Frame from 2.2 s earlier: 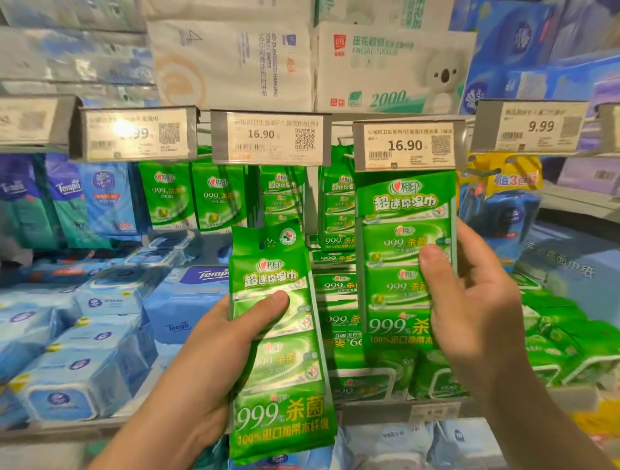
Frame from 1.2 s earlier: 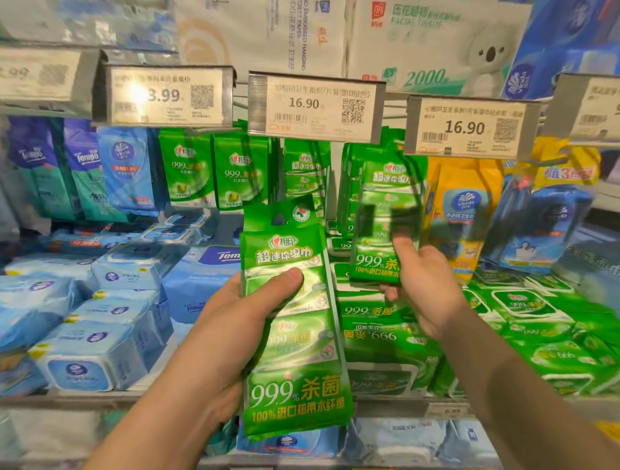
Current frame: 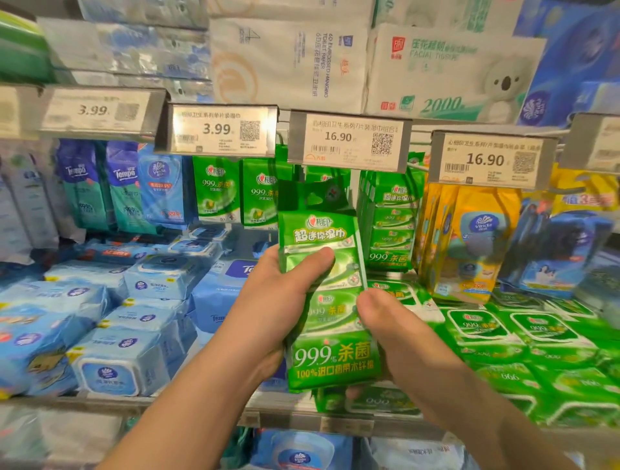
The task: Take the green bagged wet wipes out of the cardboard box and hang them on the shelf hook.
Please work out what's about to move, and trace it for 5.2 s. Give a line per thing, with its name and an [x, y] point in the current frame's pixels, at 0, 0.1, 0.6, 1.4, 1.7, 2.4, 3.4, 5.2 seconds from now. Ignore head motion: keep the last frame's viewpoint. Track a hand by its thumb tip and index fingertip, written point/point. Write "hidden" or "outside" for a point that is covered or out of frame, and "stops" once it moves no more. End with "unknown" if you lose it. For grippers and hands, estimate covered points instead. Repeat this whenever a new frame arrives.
green wet wipes pack: [326, 286] [333, 279] [352, 244] [357, 242] [354, 236] [331, 216] stops
left hand: [333, 253]/[325, 246] [334, 245]/[323, 239] [340, 203]/[308, 148] [295, 266]/[294, 240] [306, 307]/[291, 271] [264, 272]/[260, 255] [191, 305]/[225, 312] outside
right hand: [352, 294]/[332, 291] [346, 297]/[334, 288] [357, 287]/[349, 260] [359, 267]/[360, 257] [352, 259]/[367, 263] [331, 248]/[355, 241] [250, 395]/[301, 340] outside/[55, 464]

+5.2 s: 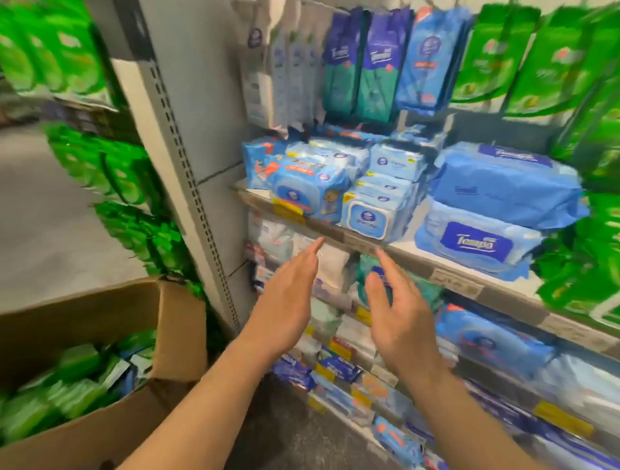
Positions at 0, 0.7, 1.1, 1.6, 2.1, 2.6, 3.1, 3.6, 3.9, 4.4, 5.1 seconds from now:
green wet wipes pack: hidden [74, 359] [74, 359] [62, 354] outside outside outside outside outside outside [405, 304]
green wet wipes pack: hidden [94, 399] [94, 399] [94, 399] [86, 396] [25, 348] outside outside outside [47, 327] [357, 310]
green wet wipes pack: hidden hidden [20, 407] [20, 407] [20, 407] [20, 407] [20, 407] [18, 413] [30, 391] [113, 280] [564, 314]
left hand: [312, 262]/[327, 233] outside outside outside outside outside outside outside outside outside/[11, 295] [343, 263]/[332, 251]
right hand: [369, 272]/[376, 250] outside/[11, 336] [26, 351]/[53, 339] [49, 369]/[86, 344] [49, 405]/[85, 364] outside [27, 434]/[51, 423] outside/[50, 409] [4, 394]/[67, 378] [110, 281]/[129, 286] [580, 348]/[564, 329]

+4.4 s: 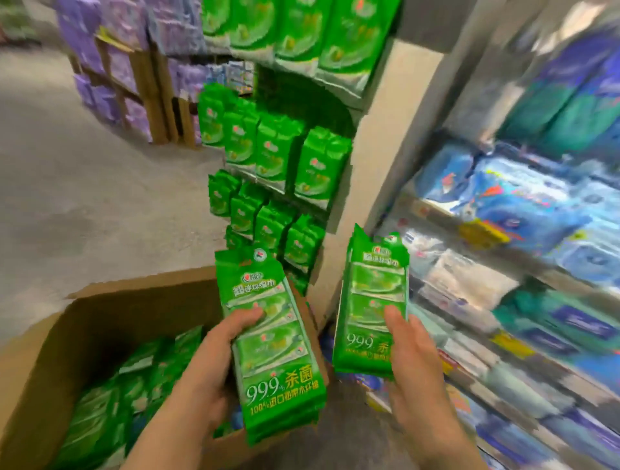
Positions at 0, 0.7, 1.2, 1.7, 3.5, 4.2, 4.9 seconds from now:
green wet wipes pack: [291, 424] outside outside outside outside outside outside
green wet wipes pack: [271, 339] [611, 362] outside outside outside outside outside
green wet wipes pack: [373, 302] outside outside outside outside stops
left hand: [268, 314]/[287, 313] outside outside outside outside outside outside
right hand: [379, 306]/[374, 307] outside outside outside outside outside outside

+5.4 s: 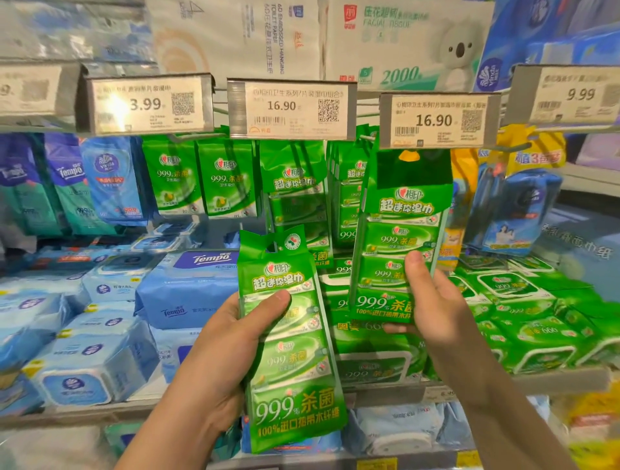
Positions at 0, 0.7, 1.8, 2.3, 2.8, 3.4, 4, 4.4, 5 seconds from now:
green wet wipes pack: [399, 240] [366, 207] [379, 171] [379, 171] hidden hidden hidden hidden hidden
green wet wipes pack: [290, 339] [294, 338] [451, 219] [423, 246] [398, 216] [380, 212] [257, 237] hidden hidden
left hand: [292, 297]/[298, 292] [299, 297]/[299, 286] [430, 208]/[387, 144] [402, 257]/[391, 222] [379, 239]/[385, 268] [351, 248]/[347, 250] outside unknown
right hand: [413, 250]/[390, 263] [375, 210]/[384, 230] [469, 240]/[441, 225] [423, 264]/[409, 262] [396, 239]/[393, 245] [378, 260]/[392, 241] [87, 435]/[117, 380] unknown

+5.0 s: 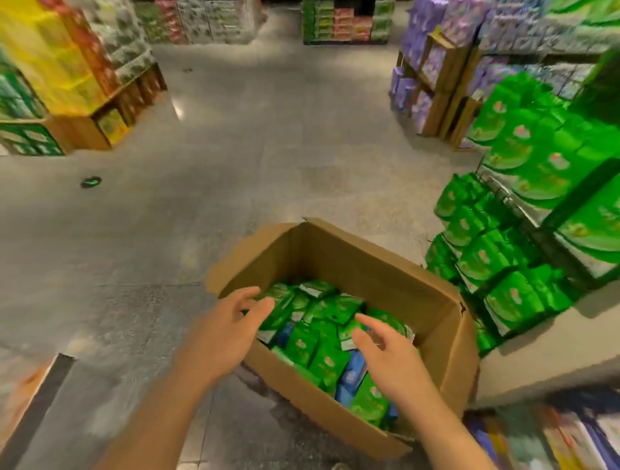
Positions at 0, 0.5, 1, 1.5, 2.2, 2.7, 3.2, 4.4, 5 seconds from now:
green wet wipes pack: [276, 300] [276, 300] [275, 298] [316, 300] [263, 267] [257, 265] [288, 264] hidden hidden
green wet wipes pack: [295, 368] [295, 368] [295, 368] [295, 368] [289, 369] [292, 350] [343, 324] hidden hidden
left hand: [270, 295]/[265, 285] [259, 265]/[260, 266] [267, 278]/[268, 278] [283, 267]/[284, 273] [269, 271]/[273, 264] [262, 269]/[265, 261] [292, 266]/[294, 260] unknown
right hand: [353, 328]/[351, 313] [291, 299]/[293, 305] [259, 299]/[274, 319] [312, 293]/[316, 299] [288, 378]/[307, 365] [294, 358]/[307, 332] [342, 323]/[362, 326] unknown

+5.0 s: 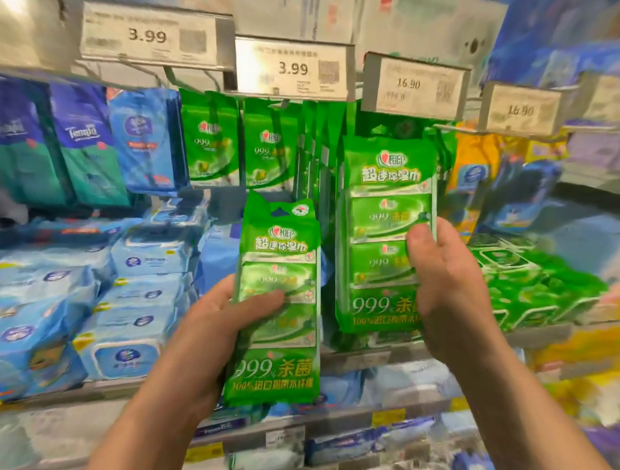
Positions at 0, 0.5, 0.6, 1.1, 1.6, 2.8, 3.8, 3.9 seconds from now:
green wet wipes pack: [277, 300] [317, 274] [322, 277] [325, 281] [314, 281] [360, 276] [536, 213] [518, 215]
green wet wipes pack: [387, 223] [397, 213] [395, 219] [409, 197] [396, 217] [359, 192] [353, 188] [353, 188]
left hand: [284, 305]/[289, 284] [305, 286]/[301, 267] [308, 286]/[304, 268] [308, 291]/[302, 271] [300, 288]/[295, 272] [333, 285]/[325, 265] [490, 213]/[481, 198] [482, 214]/[465, 204]
right hand: [409, 219]/[399, 229] [415, 215]/[400, 213] [420, 221]/[396, 217] [419, 213]/[404, 204] [411, 232]/[396, 210] [370, 219]/[382, 207] [501, 214]/[473, 192] [486, 218]/[467, 201]

